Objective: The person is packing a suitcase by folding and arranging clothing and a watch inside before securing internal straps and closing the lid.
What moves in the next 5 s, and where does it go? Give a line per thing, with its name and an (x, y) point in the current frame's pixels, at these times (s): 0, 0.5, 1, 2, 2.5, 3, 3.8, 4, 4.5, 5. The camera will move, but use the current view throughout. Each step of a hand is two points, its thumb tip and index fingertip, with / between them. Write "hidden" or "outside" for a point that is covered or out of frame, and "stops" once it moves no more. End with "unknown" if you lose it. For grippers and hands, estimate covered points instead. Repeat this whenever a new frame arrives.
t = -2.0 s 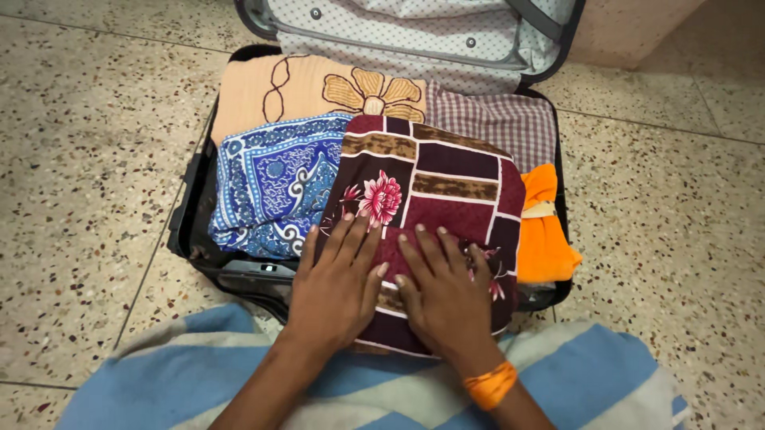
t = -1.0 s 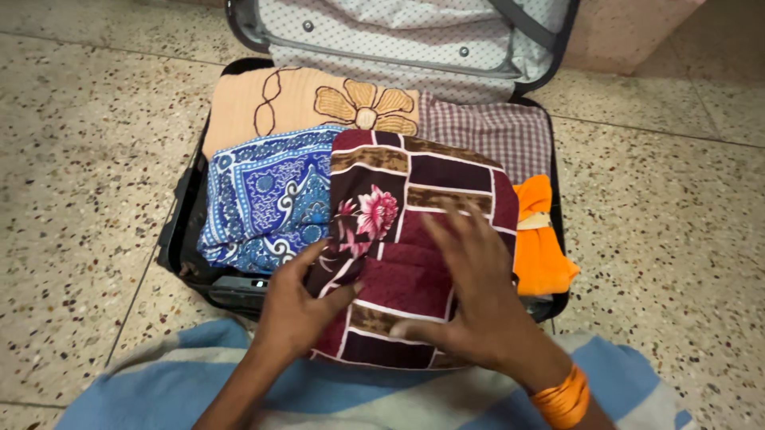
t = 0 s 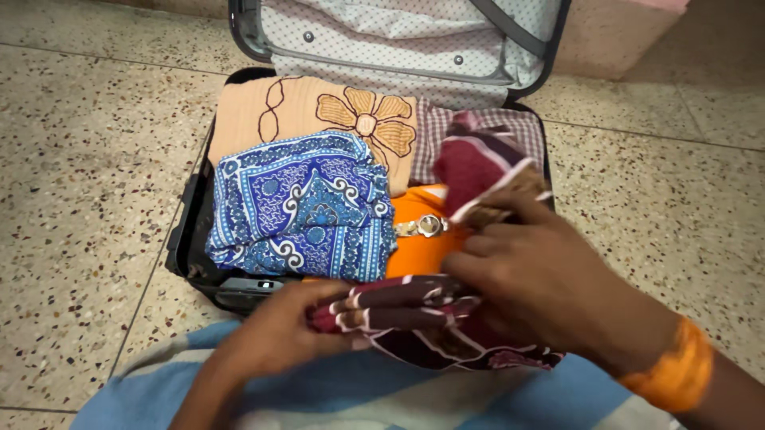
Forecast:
maroon floral patchwork cloth: (460, 281) (560, 251) (423, 200) (418, 222) (413, 225) (409, 225) (411, 222) (412, 221) (409, 222) (405, 219)
left hand: (361, 351)/(366, 316) (418, 349)/(402, 239) (334, 240)/(300, 197) (393, 209)/(382, 172) (393, 208)/(380, 171) (391, 210)/(380, 175) (391, 208)/(380, 173) (393, 208)/(380, 173) (536, 168)/(505, 149) (515, 132)/(503, 129)
right hand: (474, 307)/(469, 281) (587, 302)/(594, 227) (433, 125)/(464, 66) (432, 202)/(444, 166) (479, 208)/(503, 179) (514, 241)/(541, 220) (533, 225)/(528, 221) (527, 235)/(544, 219) (493, 258)/(512, 236) (521, 251)/(515, 269)

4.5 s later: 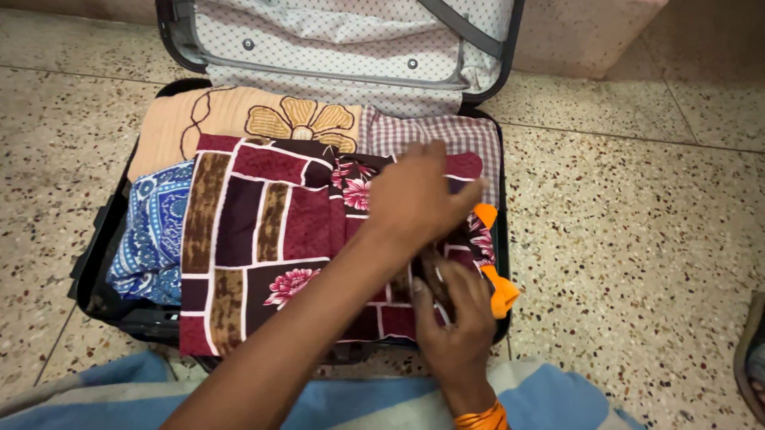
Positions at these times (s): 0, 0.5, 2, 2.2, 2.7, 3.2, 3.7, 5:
maroon floral patchwork cloth: (329, 245) (328, 241) (329, 243) (332, 242) (329, 245) (331, 245) (332, 248) (290, 239)
left hand: (468, 184)/(437, 163) (449, 143)/(438, 140) (454, 225)/(439, 194) (455, 221)/(442, 187) (404, 251)/(390, 205) (393, 256)/(380, 206) (300, 253)/(291, 214) (289, 241)/(285, 208)
right hand: (420, 283)/(440, 259) (453, 275)/(450, 294) (434, 282)/(444, 247) (435, 281)/(447, 243) (441, 300)/(491, 270) (446, 290)/(461, 280) (442, 277)/(456, 255) (324, 260)/(329, 211)

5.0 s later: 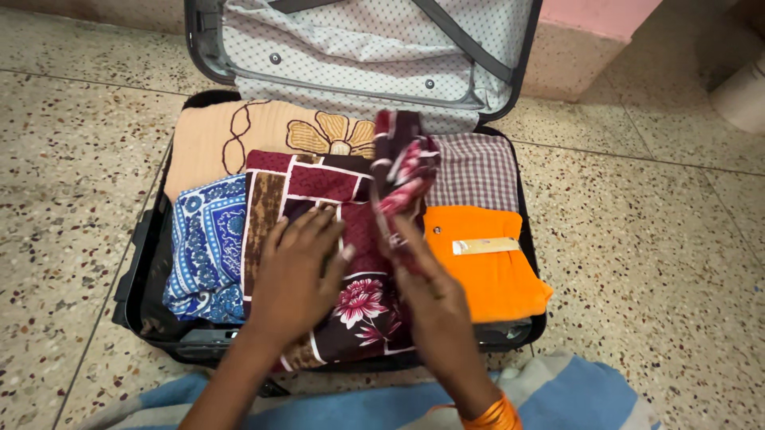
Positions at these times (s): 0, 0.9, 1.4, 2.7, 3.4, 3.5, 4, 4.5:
maroon floral patchwork cloth: (353, 251) (334, 258) (332, 254) (321, 254) (328, 262) (325, 260) (364, 261) (460, 69)
left hand: (347, 253)/(337, 221) (324, 229)/(285, 187) (338, 234)/(320, 193) (296, 216)/(292, 185) (281, 210)/(239, 182) (277, 209)/(234, 183) (283, 210)/(262, 186) (409, 7)/outside
right hand: (397, 270)/(395, 223) (310, 322)/(333, 256) (312, 349)/(333, 289) (314, 238)/(321, 199) (374, 261)/(385, 259) (367, 265)/(373, 265) (413, 254)/(407, 211) (446, 141)/(438, 122)

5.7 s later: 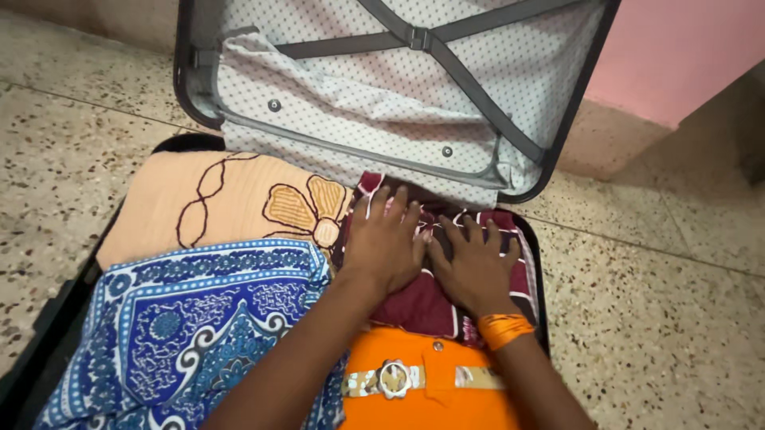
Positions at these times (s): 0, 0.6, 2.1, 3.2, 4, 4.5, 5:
maroon floral patchwork cloth: (428, 269) (430, 277) (477, 306) stops
white dotted suitcase divider flap: (361, 119) (361, 119) (364, 112) (363, 106) (374, 118) (383, 136) (352, 179)
left hand: (428, 235)/(415, 197) (422, 232)/(403, 219) (271, 99)/(201, 68) (222, 74)/(206, 81) (222, 104)/(223, 118) (202, 105)/(216, 113) (186, 198)/(170, 179)
right hand: (430, 244)/(445, 216) (433, 244)/(443, 226) (451, 163)/(494, 149) (494, 148)/(493, 174) (508, 168)/(499, 188) (530, 170)/(523, 177) (517, 248)/(515, 257)

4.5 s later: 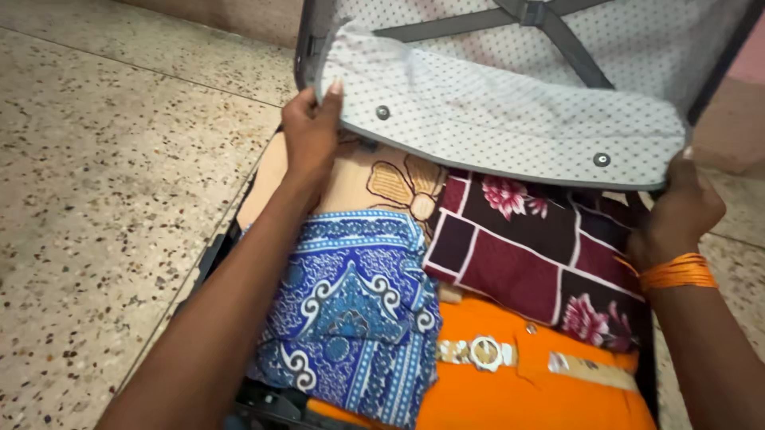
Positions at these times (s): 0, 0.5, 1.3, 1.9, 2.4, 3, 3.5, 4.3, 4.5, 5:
white dotted suitcase divider flap: (500, 117) (464, 160) (502, 181) stops
peach cloth with embroidered flower: (353, 185) (353, 185) (353, 185) (287, 177) (302, 164) (332, 152) (344, 202) (338, 211) (333, 203) (325, 199)
blue and white patterned cloth: (341, 313) (341, 313) (368, 327) (403, 346) (401, 315) (365, 317) stops
left hand: (336, 88)/(344, 96) (323, 174)/(306, 156) (268, 281)/(258, 231) (314, 298)/(307, 255) (294, 298)/(297, 282) (334, 183)/(328, 168) (337, 194)/(329, 196) (297, 211)/(293, 194) (297, 205)/(286, 187) (289, 184)/(286, 167)
right hand: (675, 156)/(663, 164) (653, 243)/(647, 253) (382, 260)/(402, 215) (268, 232)/(260, 212) (271, 214)/(278, 202) (307, 233)/(318, 185) (299, 159)/(308, 151) (311, 188)/(322, 182) (301, 180)/(311, 187) (299, 160)/(300, 165)

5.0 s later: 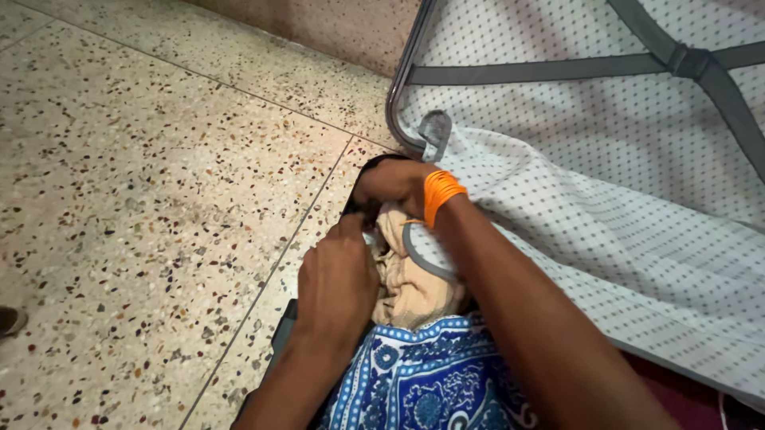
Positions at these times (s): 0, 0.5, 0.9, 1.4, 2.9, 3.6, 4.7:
gray elastic packing strap: hidden (368, 203) (322, 219) (363, 219) outside (328, 401) outside
peach cloth with embroidered flower: (409, 275) (411, 277) (381, 285) stops
left hand: (357, 244)/(354, 222) (364, 223)/(347, 198) (317, 202)/(314, 210) (343, 206)/(336, 197) outside outside/(307, 423) outside
right hand: (359, 203)/(359, 207) (360, 176)/(366, 178) (341, 244)/(346, 231) (376, 177)/(360, 194) outside outside outside

